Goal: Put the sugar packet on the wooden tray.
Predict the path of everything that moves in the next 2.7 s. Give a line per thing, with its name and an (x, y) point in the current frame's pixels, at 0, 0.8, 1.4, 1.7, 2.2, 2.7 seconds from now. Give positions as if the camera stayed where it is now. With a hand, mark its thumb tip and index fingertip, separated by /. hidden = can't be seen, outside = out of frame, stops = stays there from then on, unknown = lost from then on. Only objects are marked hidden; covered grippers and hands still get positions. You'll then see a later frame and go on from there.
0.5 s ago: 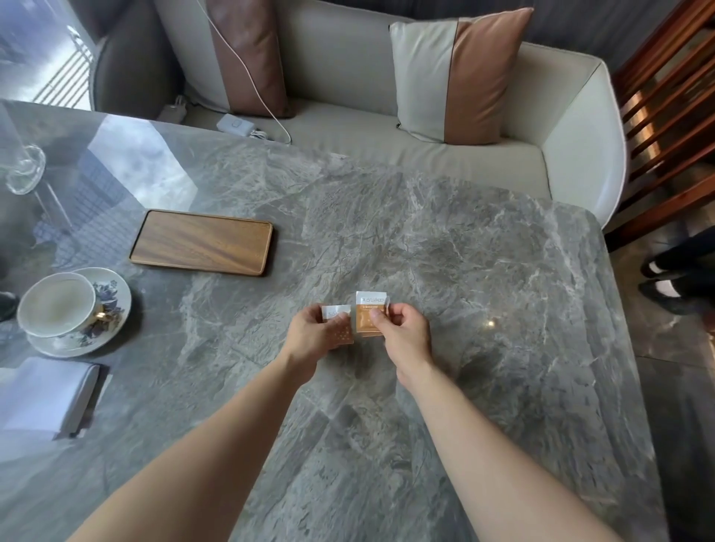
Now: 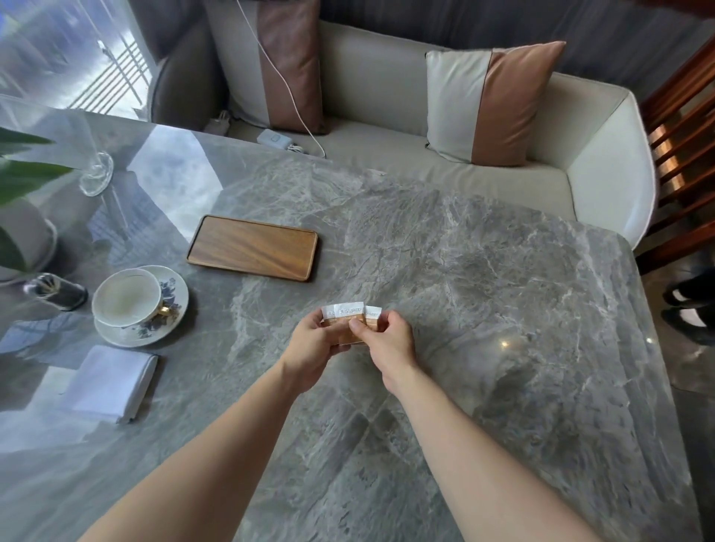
orange and white sugar packets: (351, 318) (265, 276) (256, 243) (256, 244) (254, 247) (249, 246)
left hand: (350, 326)/(353, 316) (265, 286)/(260, 271) (257, 251)/(249, 238) (251, 250)/(246, 250) (250, 246)/(217, 233) (245, 254)/(216, 227)
right hand: (350, 322)/(363, 317) (311, 313)/(342, 284) (305, 316)/(343, 285) stops

